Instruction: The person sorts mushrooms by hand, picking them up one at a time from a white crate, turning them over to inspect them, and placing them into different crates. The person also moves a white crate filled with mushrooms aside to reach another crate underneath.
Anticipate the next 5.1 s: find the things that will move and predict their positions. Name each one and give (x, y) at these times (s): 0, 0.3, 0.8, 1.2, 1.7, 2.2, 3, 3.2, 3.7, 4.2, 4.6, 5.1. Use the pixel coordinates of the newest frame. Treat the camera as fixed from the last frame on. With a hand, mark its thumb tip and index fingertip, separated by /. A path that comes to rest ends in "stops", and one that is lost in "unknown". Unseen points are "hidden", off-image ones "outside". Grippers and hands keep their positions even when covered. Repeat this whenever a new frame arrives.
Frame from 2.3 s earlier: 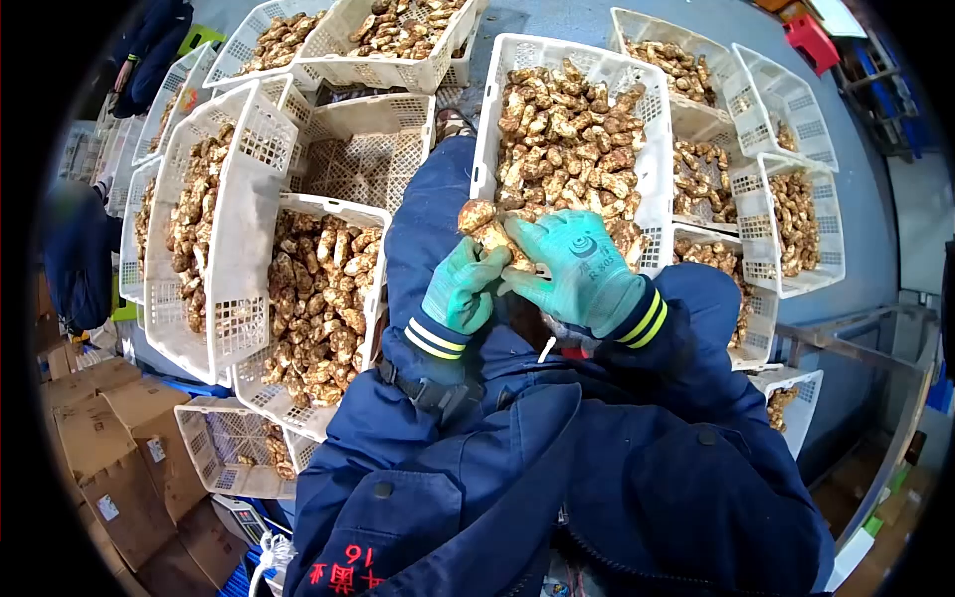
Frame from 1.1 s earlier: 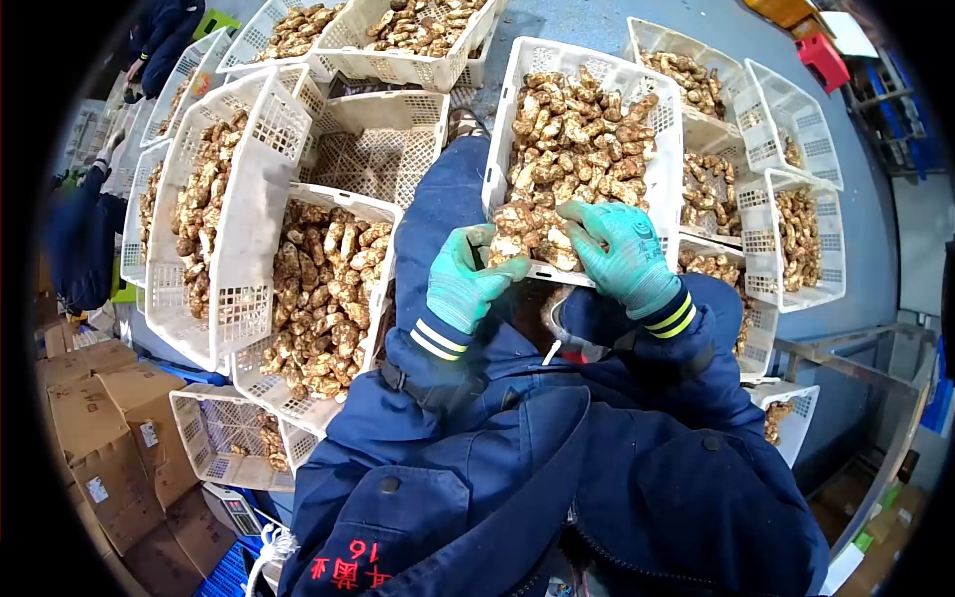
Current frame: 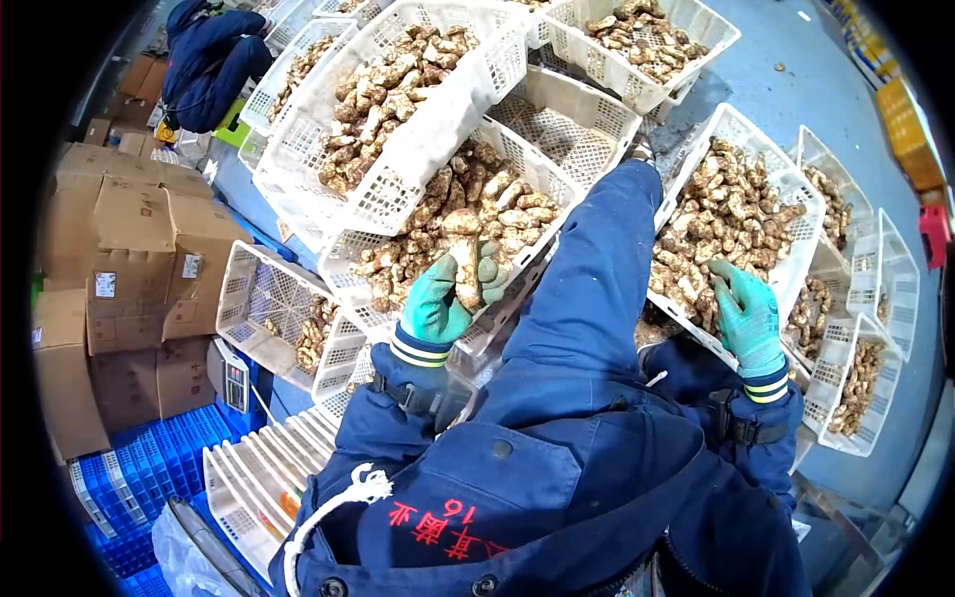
white plastic crate of mushrooms: (731, 231) (731, 231) (731, 231) (731, 231) (732, 239) (729, 237) (753, 262) (741, 259) (728, 248) (735, 245) stops
round-capped brown mushroom: (466, 254) (464, 256) (354, 290) hidden hidden hidden hidden hidden hidden hidden hidden hidden
small white-stemmed mushroom: hidden hidden hidden hidden hidden hidden (655, 328) (655, 328) (655, 328) (650, 319) (709, 321) (687, 277)
left hand: (440, 253)/(487, 245) (437, 255)/(493, 249) (339, 282)/(345, 272) (377, 251)/(396, 251) (693, 220)/(693, 218) (674, 174)/(677, 179) (684, 193)/(693, 200) (661, 184)/(666, 187) (658, 177)/(657, 188) (672, 228)/(675, 230) (718, 279)/(720, 266) (704, 283)/(711, 263)
right hand: (721, 284)/(720, 267) (720, 286)/(718, 270) (714, 283)/(713, 268) (753, 281)/(755, 269) (803, 264)/(815, 259) (809, 269)/(803, 262) (826, 319)/(826, 310) (820, 305)/(815, 296) (800, 279)/(798, 274) (676, 327)/(669, 300) (746, 329)/(717, 312) (745, 314)/(740, 304)

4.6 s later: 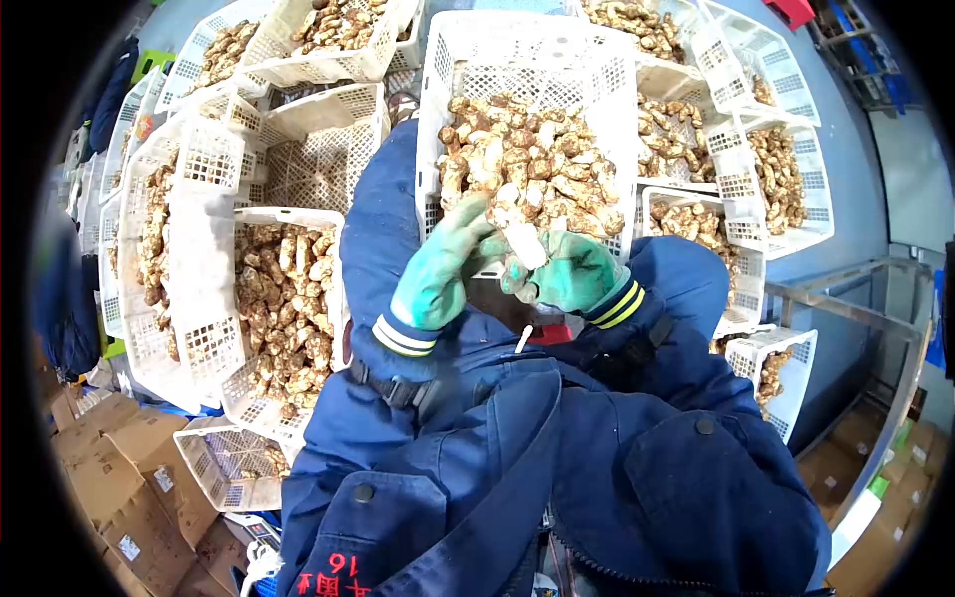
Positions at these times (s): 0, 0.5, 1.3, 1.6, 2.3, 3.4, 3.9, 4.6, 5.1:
small white-stemmed mushroom: (522, 254) (468, 227) (433, 248) (425, 250) (423, 246) (425, 233) (423, 231) (409, 244) (407, 219)
thick mottled mushroom: hidden hidden hidden hidden hidden (470, 242) (466, 240) (503, 199) (446, 228)
left hand: (471, 226)/(485, 197) (472, 233)/(477, 199) (446, 240)/(465, 234) (424, 229)/(455, 216) (419, 225)/(451, 213) (413, 210)/(453, 181) (427, 216)/(450, 190) (405, 229)/(436, 211) (415, 216)/(445, 193)
right hand: (560, 242)/(512, 248) (566, 213)/(557, 205) (503, 227)/(503, 204) (502, 238)/(498, 218) (530, 204)/(523, 202) (521, 188)/(522, 175) (528, 204)/(526, 200) (526, 214)/(507, 193) (522, 203)/(505, 189)

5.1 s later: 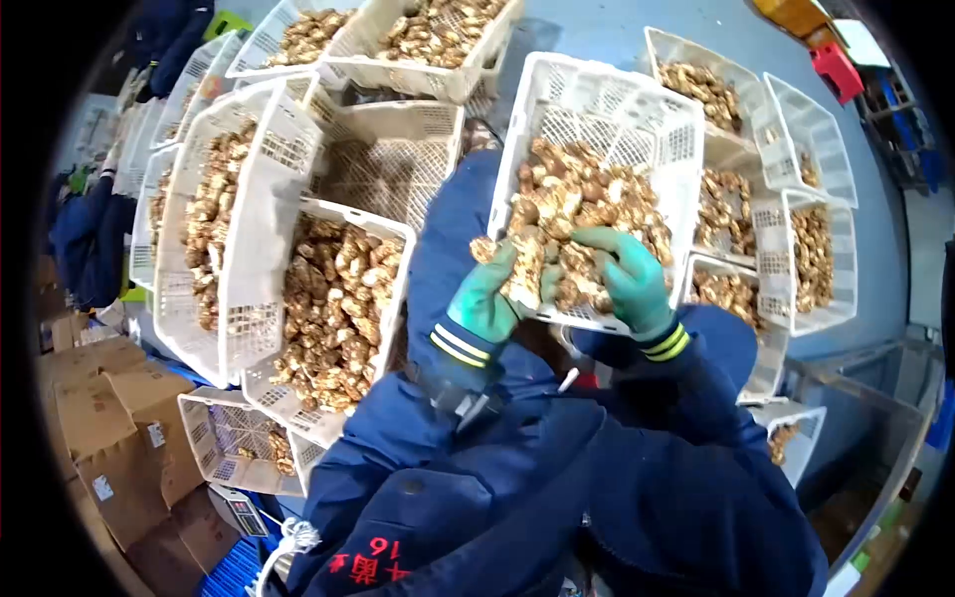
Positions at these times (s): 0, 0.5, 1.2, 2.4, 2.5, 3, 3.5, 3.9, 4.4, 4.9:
small white-stemmed mushroom: (485, 251) (362, 146) (415, 297) (483, 284) (484, 284) (355, 245) (435, 260) (498, 273) (486, 281) (492, 332)
brown mushroom with white stem tip: hidden hidden hidden hidden hidden hidden (541, 270) (533, 279) (547, 266) (550, 289)
left hand: (501, 253)/(528, 235) (379, 138)/(405, 126) (424, 317)/(435, 286) (494, 303)/(459, 250) (495, 303)/(458, 250) (351, 273)/(365, 250) (502, 286)/(529, 264) (505, 287)/(509, 261) (482, 277)/(495, 255) (496, 284)/(530, 299)
right hand: (600, 261)/(588, 245) (616, 260)/(602, 246) (587, 278)/(575, 261) (578, 269)/(564, 255) (570, 253)/(562, 236) (518, 217)/(519, 202) (589, 266)/(544, 232) (561, 279)/(544, 232) (562, 267)/(556, 233) (575, 279)/(538, 245)

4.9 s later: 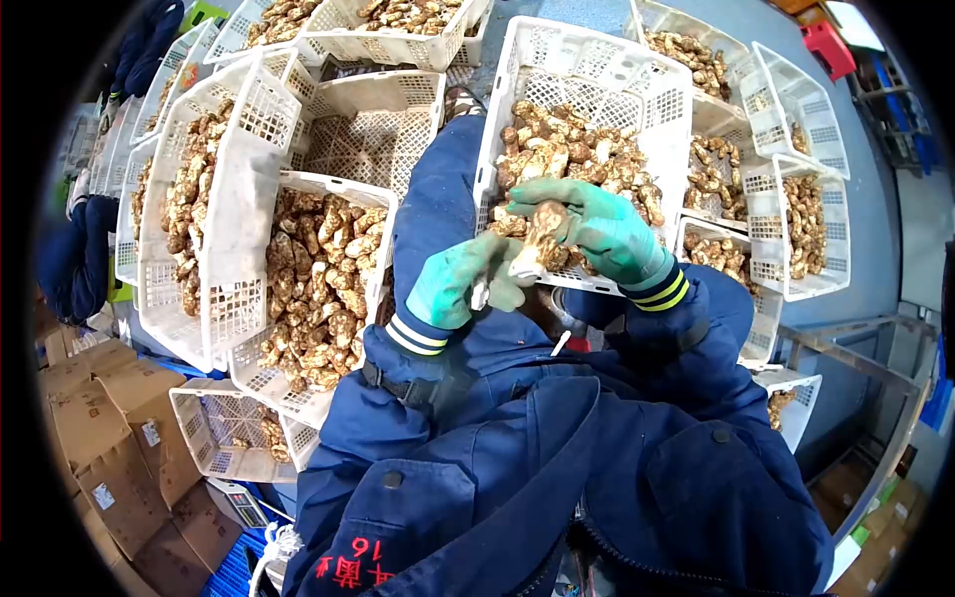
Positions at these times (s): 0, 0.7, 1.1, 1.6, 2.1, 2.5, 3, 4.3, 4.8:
small white-stemmed mushroom: (480, 290) (485, 298) (469, 284) (452, 289) (265, 302) (226, 310) (221, 289) hidden hidden
brown mushroom with white stem tip: (540, 239) (509, 249) (479, 239) (459, 241) (233, 261) (197, 276) hidden hidden hidden
stubby brown mushroom: hidden hidden hidden hidden hidden hidden hidden (606, 254) (587, 259)
left hand: (483, 238)/(519, 254) (493, 252)/(528, 264) (464, 231)/(504, 229) (447, 236)/(489, 234) (215, 271)/(243, 229) (169, 291)/(192, 249) (195, 301)/(195, 245) (263, 220)/(294, 203) (571, 266)/(565, 239)
right hand: (566, 227)/(526, 195) (571, 195)/(548, 181) (598, 245)/(605, 228) (568, 259)/(578, 237) (575, 261)/(585, 238) (581, 264)/(593, 244) (593, 229)/(602, 211) (610, 231)/(589, 229) (586, 284)/(588, 226)

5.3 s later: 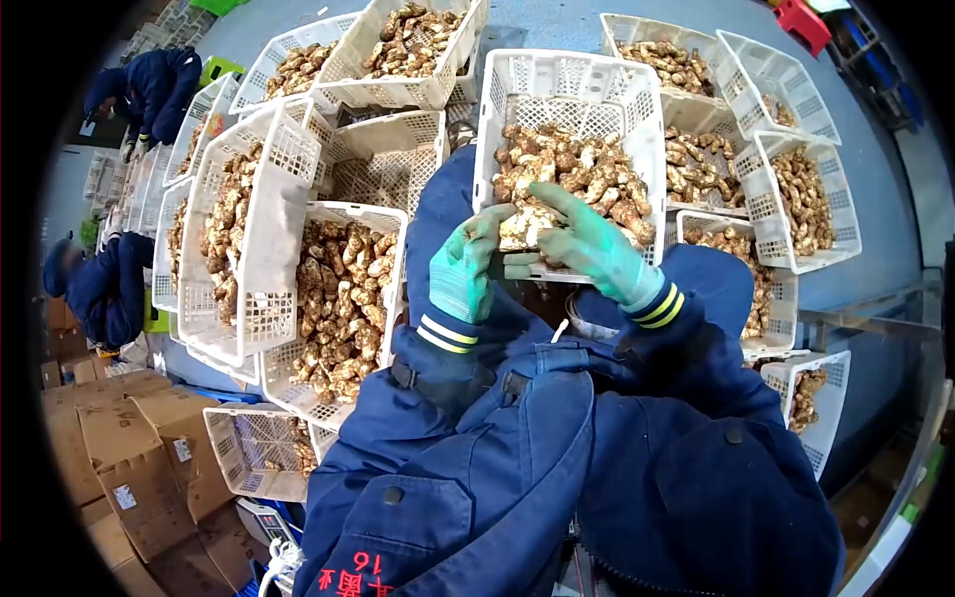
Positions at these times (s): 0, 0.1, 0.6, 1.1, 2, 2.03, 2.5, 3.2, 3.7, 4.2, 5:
stubby brown mushroom: (530, 228) (533, 231) (535, 242) (276, 174) hidden hidden hidden hidden hidden hidden hidden
large mushroom with tapered stem: hidden hidden hidden hidden (552, 190) (546, 189) (537, 219) (533, 230) (549, 233) (528, 236) (446, 220)
left hand: (479, 224)/(509, 213) (482, 222)/(516, 217) (522, 262)/(528, 248) (288, 207)/(313, 189) (523, 221)/(558, 231) (526, 223)/(563, 234) (523, 245)/(531, 246) (536, 250)/(525, 225) (498, 234)/(556, 255) (506, 245)/(531, 252) (444, 230)/(470, 198)
right hand: (551, 236)/(540, 193) (542, 236)/(535, 197) (542, 247)/(523, 213) (610, 216)/(606, 203) (573, 173)/(544, 133) (572, 179)/(538, 134) (565, 217)/(537, 175) (555, 222)/(535, 188) (584, 218)/(531, 179) (547, 209)/(524, 186) (531, 249)/(522, 242)

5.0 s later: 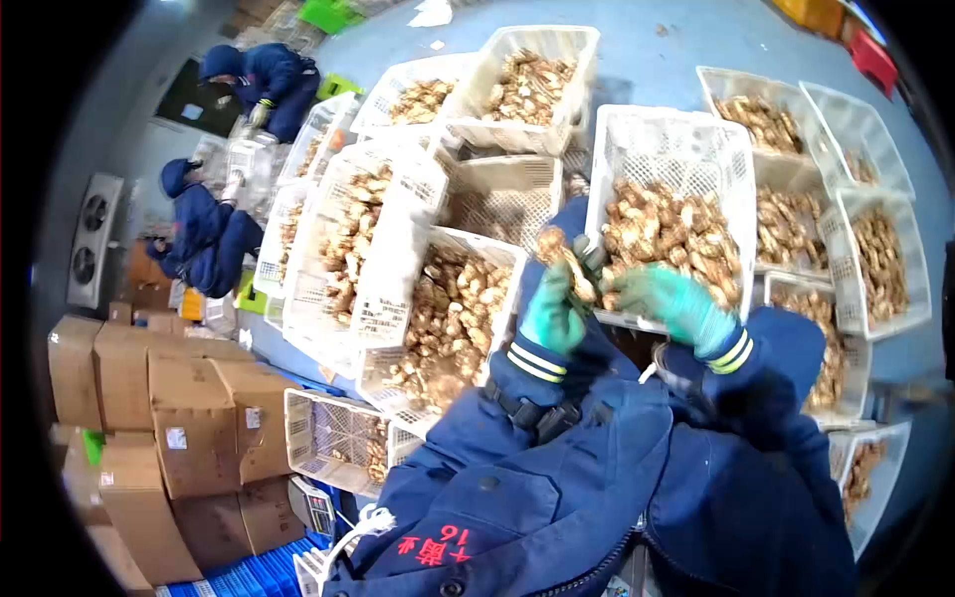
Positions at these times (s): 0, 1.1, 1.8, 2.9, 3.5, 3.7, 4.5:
large mushroom with tapered stem: (564, 261) (543, 265) (625, 312) hidden (519, 104) (549, 123) hidden
left hand: (563, 270)/(586, 246) (566, 290)/(562, 277) (612, 348)/(634, 338) (614, 288)/(618, 258) (373, 214)/(415, 197) (493, 228)/(526, 228) (610, 272)/(630, 275)
right hand: (632, 295)/(625, 288) (597, 288)/(590, 232) (599, 283)/(589, 253) (652, 293)/(645, 289) (740, 247)/(730, 230) (741, 222)/(735, 217) (665, 249)/(660, 232)

